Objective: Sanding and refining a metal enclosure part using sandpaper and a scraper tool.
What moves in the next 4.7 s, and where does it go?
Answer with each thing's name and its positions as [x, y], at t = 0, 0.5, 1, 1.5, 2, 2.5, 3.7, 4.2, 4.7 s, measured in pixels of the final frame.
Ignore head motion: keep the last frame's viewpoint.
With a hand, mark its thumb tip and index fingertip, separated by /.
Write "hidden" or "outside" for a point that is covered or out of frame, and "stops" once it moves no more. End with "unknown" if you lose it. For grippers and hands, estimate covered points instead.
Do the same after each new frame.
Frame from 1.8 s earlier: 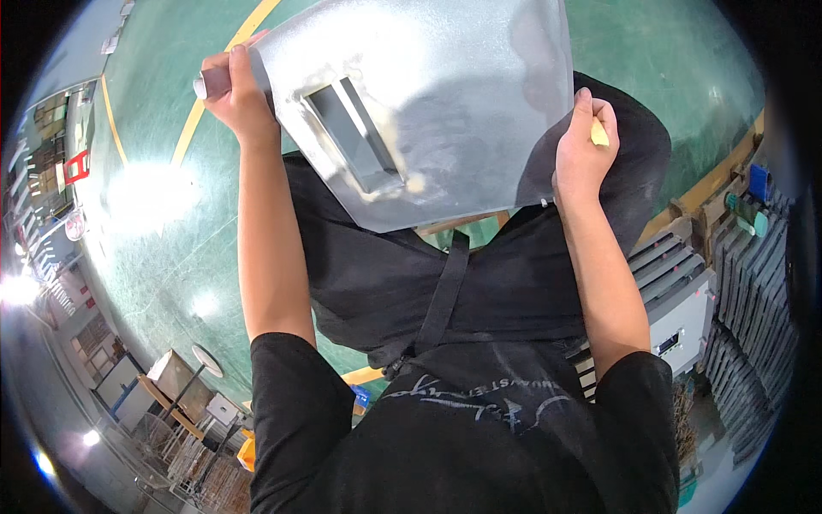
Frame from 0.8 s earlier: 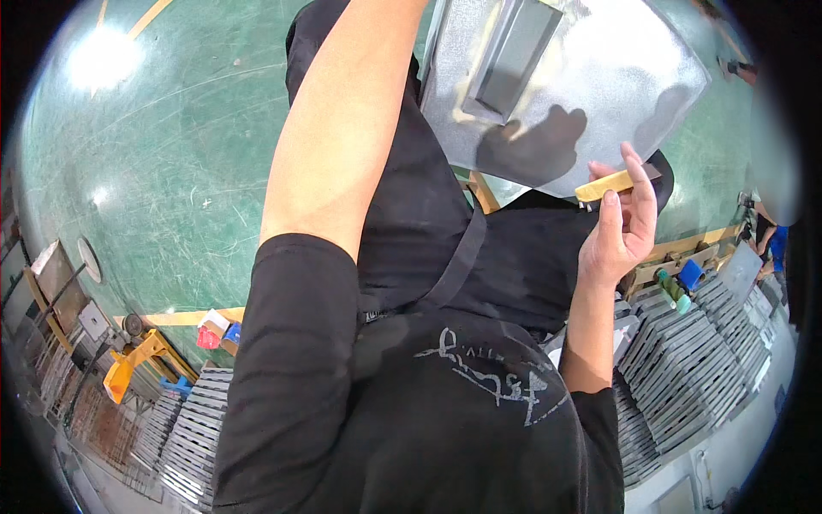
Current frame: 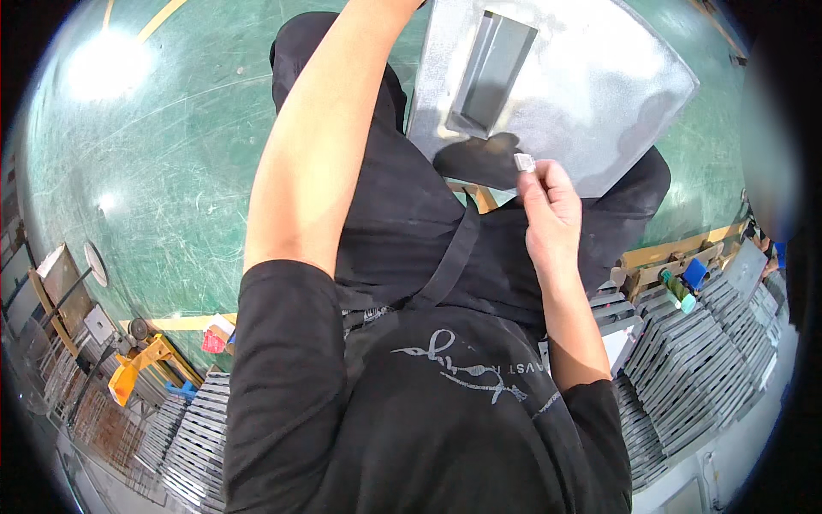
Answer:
yellow-handled scraper knife: [525, 166] [511, 148] [520, 150] stops
right hand: [526, 175]/[520, 176] [507, 158]/[517, 156] [517, 160]/[525, 161] [526, 163]/[538, 165] [519, 156]/[529, 167] [519, 164]/[532, 165] [522, 155]/[529, 152] [530, 161]/[541, 165] [524, 158]/[534, 162]

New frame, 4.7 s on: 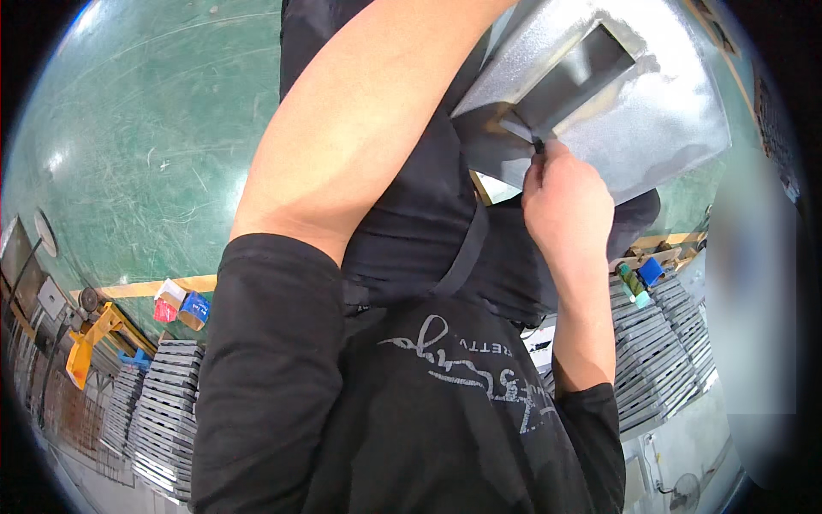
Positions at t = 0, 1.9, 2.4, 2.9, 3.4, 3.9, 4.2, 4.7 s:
gray metal enclosure with rectangular recess: [598, 96] [596, 104] [595, 119] [597, 119] [602, 108] [579, 99] [583, 104] [588, 109]
yellow-handled scraper knife: [539, 148] [686, 155] [688, 148] [558, 143] [511, 99] [555, 154] [609, 250] [594, 238]
curved white-backed sandpaper disc: hidden hidden [511, 3] outside outside outside outside outside
right hand: [538, 160]/[545, 164] [708, 154]/[694, 137] [706, 140]/[696, 126] [553, 147]/[555, 135] [512, 118]/[510, 112] [564, 170]/[562, 160] [621, 239]/[619, 240] [608, 234]/[607, 232]

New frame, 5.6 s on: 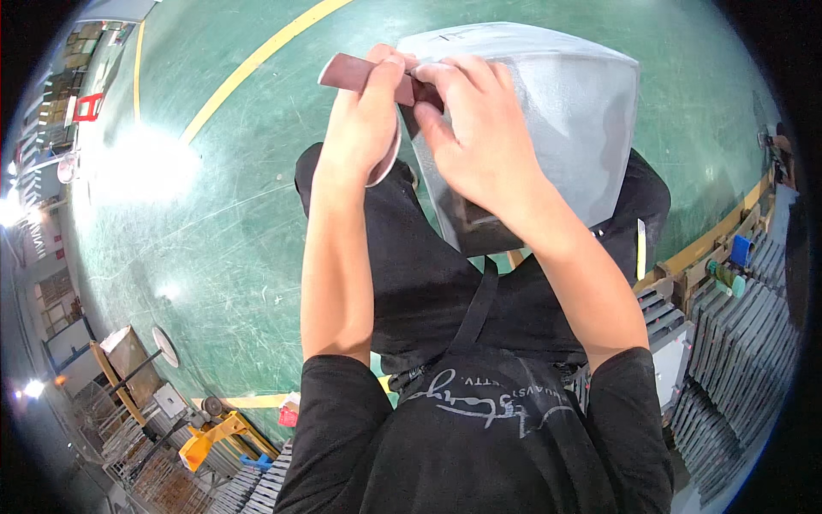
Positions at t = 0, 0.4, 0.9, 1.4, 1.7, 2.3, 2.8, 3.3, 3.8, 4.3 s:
gray metal enclosure with rectangular recess: [533, 135] [534, 131] [526, 149] [528, 154] [521, 153] [508, 150] [500, 149] [507, 150] [512, 145] [522, 158]
folded maroon sandpaper strip: [370, 78] [417, 100] [532, 234] [505, 211] [504, 213] [506, 203] [515, 210] [511, 204] [501, 199] [507, 212]
curved white-backed sandpaper disc: [387, 157] [415, 160] [414, 149] [418, 147] [422, 145] hidden hidden hidden hidden [416, 142]
left hand: [391, 63]/[413, 70] [415, 79]/[417, 73] [409, 70]/[410, 63] [414, 61]/[410, 57] [421, 58]/[416, 54] [426, 49]/[420, 49] [426, 51]/[418, 52] stops
right hand: [430, 110]/[430, 80] [443, 123]/[442, 122] [539, 248]/[538, 213] [528, 235]/[513, 215] [526, 237]/[516, 224] [528, 225]/[515, 210] [534, 229]/[522, 215] [529, 224]/[519, 209] [525, 227]/[510, 209] [527, 237]/[517, 222]

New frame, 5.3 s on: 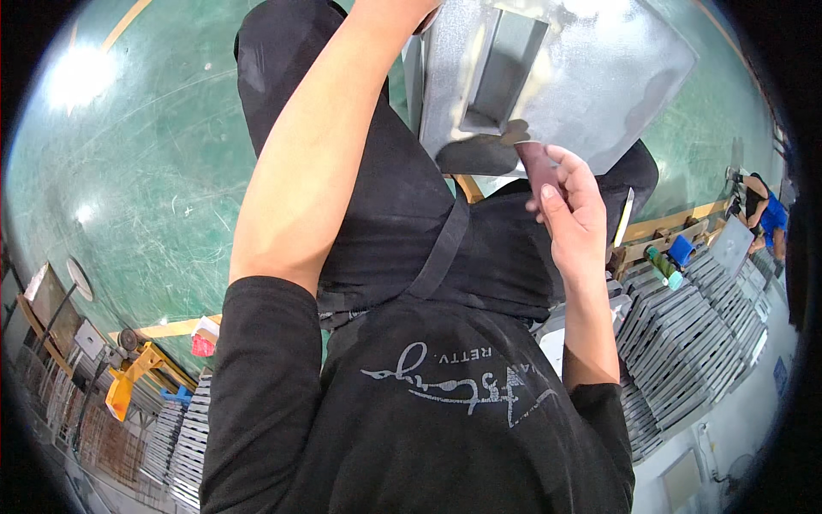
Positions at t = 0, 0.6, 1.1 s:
gray metal enclosure with rectangular recess: [552, 80] [554, 82] [566, 60]
folded maroon sandpaper strip: [539, 175] [517, 183] [449, 139]
right hand: [542, 189]/[546, 153] [523, 187]/[514, 162] [466, 156]/[477, 130]

